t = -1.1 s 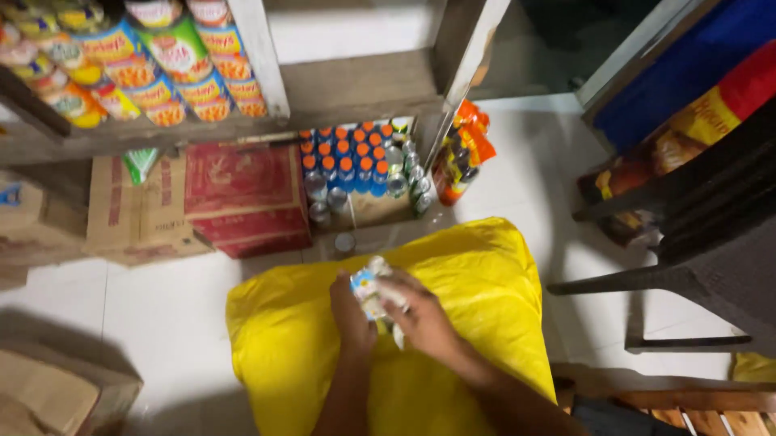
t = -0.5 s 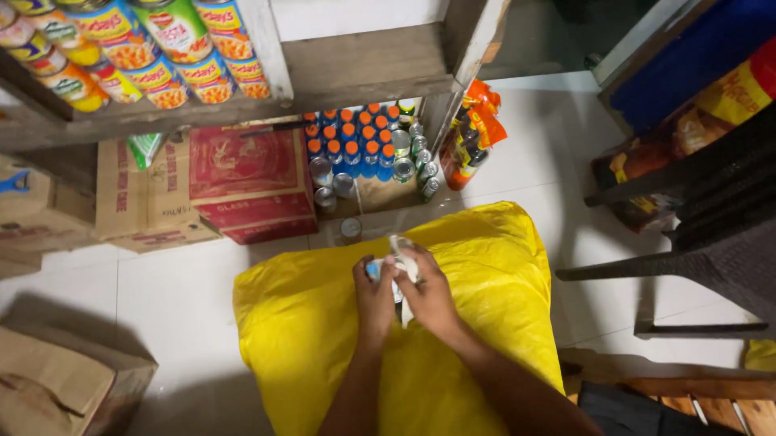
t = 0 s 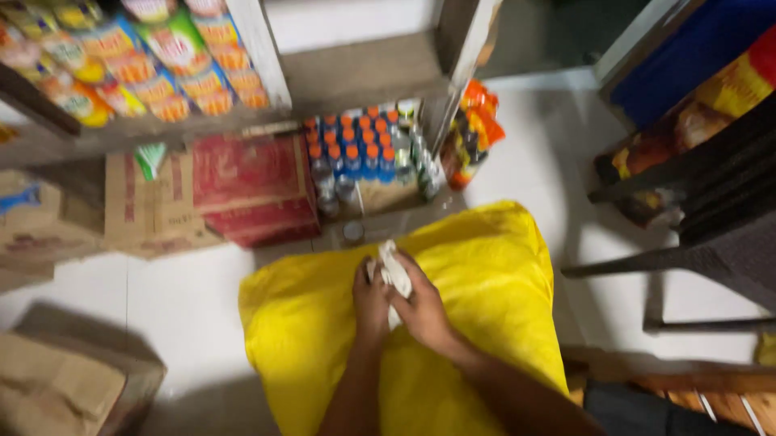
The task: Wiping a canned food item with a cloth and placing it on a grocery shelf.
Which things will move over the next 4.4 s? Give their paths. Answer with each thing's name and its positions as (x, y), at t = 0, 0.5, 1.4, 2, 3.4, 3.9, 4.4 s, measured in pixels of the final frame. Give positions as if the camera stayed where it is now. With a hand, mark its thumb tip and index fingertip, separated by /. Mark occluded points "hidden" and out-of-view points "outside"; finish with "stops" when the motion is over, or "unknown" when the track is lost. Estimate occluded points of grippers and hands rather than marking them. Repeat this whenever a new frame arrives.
blue and white milk can: (378, 279) (384, 287) (390, 285) (407, 289) (391, 211) (375, 45) outside
white wiping cloth: (394, 274) (395, 275) (412, 254) (420, 288) (425, 378) hidden hidden
left hand: (380, 262)/(368, 256) (375, 267)/(382, 265) (410, 279)/(386, 257) (432, 311)/(407, 269) (382, 229)/(368, 168) (383, 84)/(345, 8) outside
right hand: (384, 288)/(394, 251) (384, 284)/(395, 254) (415, 269)/(410, 242) (421, 292)/(407, 268) (401, 238)/(413, 176) (381, 111)/(394, 35) outside

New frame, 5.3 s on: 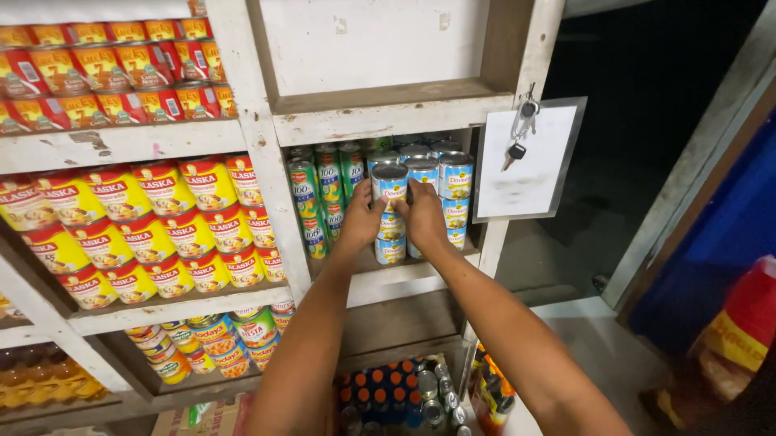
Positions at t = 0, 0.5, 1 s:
left hand: (389, 195)/(372, 177) (385, 197)/(371, 180) (444, 327)/(447, 320)
right hand: (391, 204)/(407, 180) (389, 204)/(405, 185) (409, 393)/(408, 387)

